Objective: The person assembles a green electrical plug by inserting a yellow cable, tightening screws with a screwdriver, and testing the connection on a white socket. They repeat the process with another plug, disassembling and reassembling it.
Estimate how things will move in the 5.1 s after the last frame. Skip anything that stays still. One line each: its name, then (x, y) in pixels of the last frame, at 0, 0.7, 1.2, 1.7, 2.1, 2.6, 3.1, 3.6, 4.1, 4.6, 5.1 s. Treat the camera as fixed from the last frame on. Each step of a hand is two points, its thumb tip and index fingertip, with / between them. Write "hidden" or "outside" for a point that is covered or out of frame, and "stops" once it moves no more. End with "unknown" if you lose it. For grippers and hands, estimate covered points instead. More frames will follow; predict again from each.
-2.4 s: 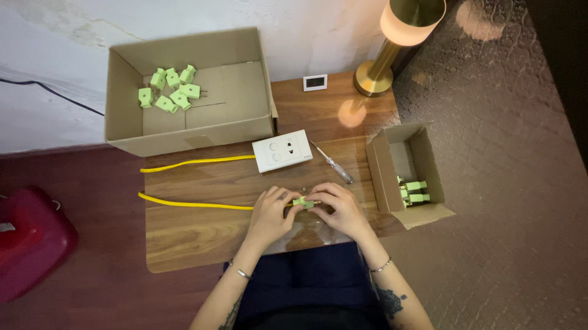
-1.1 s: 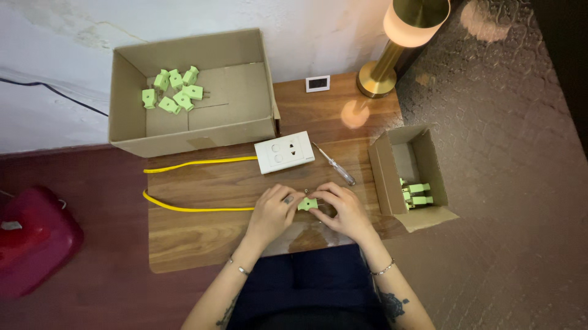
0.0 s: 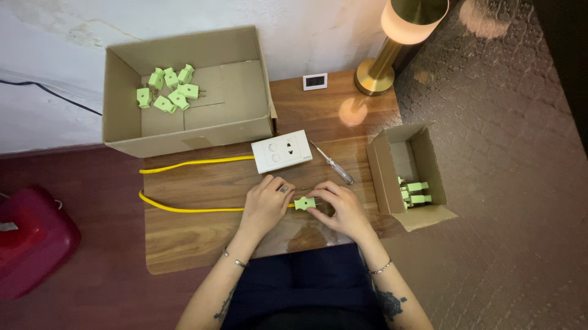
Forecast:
green electrical plug: (305, 204) (309, 203) (310, 203) (309, 202) (308, 202) (307, 203) (309, 201) (297, 178) (299, 177) (307, 183) (307, 183)
left hand: (291, 193)/(291, 191) (304, 207)/(301, 203) (304, 207)/(303, 203) (303, 211)/(302, 205) (303, 213)/(303, 207) (301, 209)/(304, 209) (304, 207)/(308, 199) (299, 182)/(298, 176) (302, 183)/(300, 176) (310, 192)/(309, 185) (309, 192)/(309, 185)
right hand: (309, 210)/(308, 198) (310, 210)/(309, 197) (310, 210)/(309, 197) (311, 209)/(309, 197) (311, 210)/(309, 197) (311, 212)/(309, 198) (314, 204)/(315, 187) (311, 194)/(309, 189) (310, 187)/(309, 187) stops

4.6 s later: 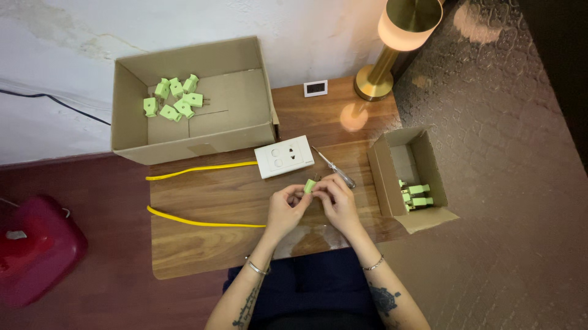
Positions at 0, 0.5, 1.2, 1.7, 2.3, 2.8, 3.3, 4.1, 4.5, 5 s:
clear-handled screwdriver: (335, 170) (335, 170) (335, 170) (333, 167) (339, 181) (337, 203) (333, 202) stops
right hand: (314, 190)/(315, 191) (312, 189)/(313, 190) (312, 189)/(312, 189) (333, 180)/(334, 169) (342, 190)/(347, 186) (347, 214)/(341, 209) (344, 213)/(334, 207) (343, 210)/(333, 204) (332, 207)/(345, 213) (335, 207)/(337, 191)

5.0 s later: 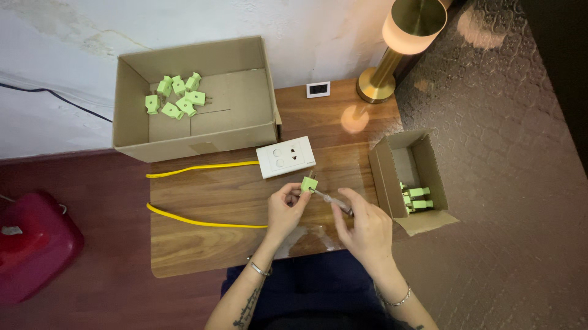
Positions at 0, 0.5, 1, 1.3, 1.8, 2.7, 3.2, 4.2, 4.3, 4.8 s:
right hand: (337, 208)/(340, 193) (340, 210)/(335, 191) (334, 207)/(336, 192) (340, 211)/(336, 189) (334, 205)/(337, 192) (332, 209)/(335, 197) (334, 204)/(338, 205) (335, 204)/(340, 204) (335, 202)/(341, 206) (336, 210)/(336, 204)

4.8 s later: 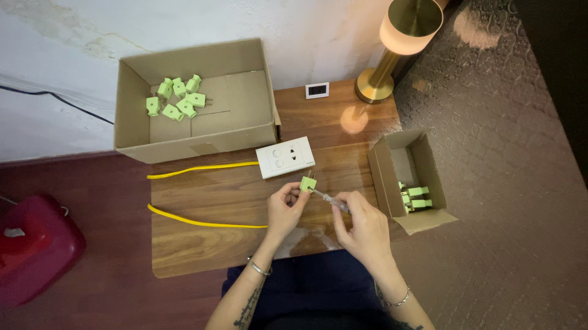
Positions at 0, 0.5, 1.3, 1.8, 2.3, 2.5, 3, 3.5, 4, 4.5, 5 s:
clear-handled screwdriver: (332, 201) (331, 201) (330, 201) (330, 201) (331, 202) (331, 203) (332, 202) (332, 199) (330, 200) (334, 201) (347, 182)
right hand: (335, 209)/(335, 203) (335, 208)/(335, 205) (329, 212)/(333, 204) (329, 205)/(338, 204) (328, 211)/(334, 205) (330, 212)/(333, 206) (334, 210)/(335, 203) (328, 205)/(335, 202) (327, 203)/(335, 203) (331, 207)/(338, 206) (345, 190)/(353, 189)

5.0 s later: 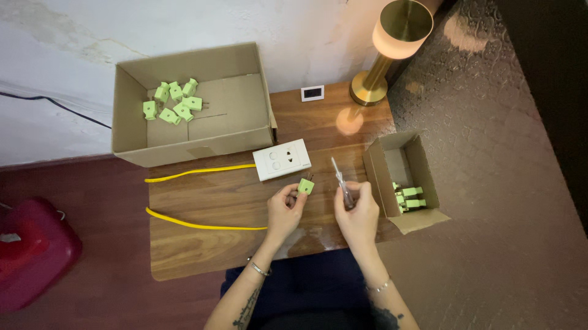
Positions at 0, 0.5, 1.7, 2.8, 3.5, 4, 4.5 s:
green electrical plug: (305, 187) (307, 186) (300, 147) stops
yellow cable: (207, 227) (209, 224) (212, 178) stops
clear-handled screwdriver: (342, 182) (334, 171) hidden (339, 165) stops
left hand: (304, 194)/(303, 187) (306, 193)/(304, 186) (284, 176)/(276, 164) (283, 160)/(278, 146) stops
right hand: (340, 190)/(348, 189) (335, 182)/(341, 181) (295, 152)/(292, 143) (291, 152)/(291, 140) stops

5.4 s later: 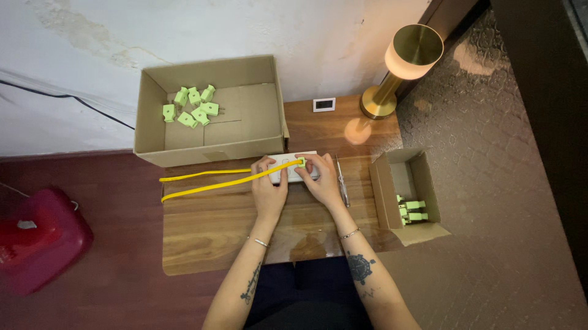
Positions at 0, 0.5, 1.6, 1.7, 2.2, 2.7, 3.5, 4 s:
left hand: (284, 169)/(274, 164) (285, 169)/(275, 164) (302, 181)/(283, 161) stops

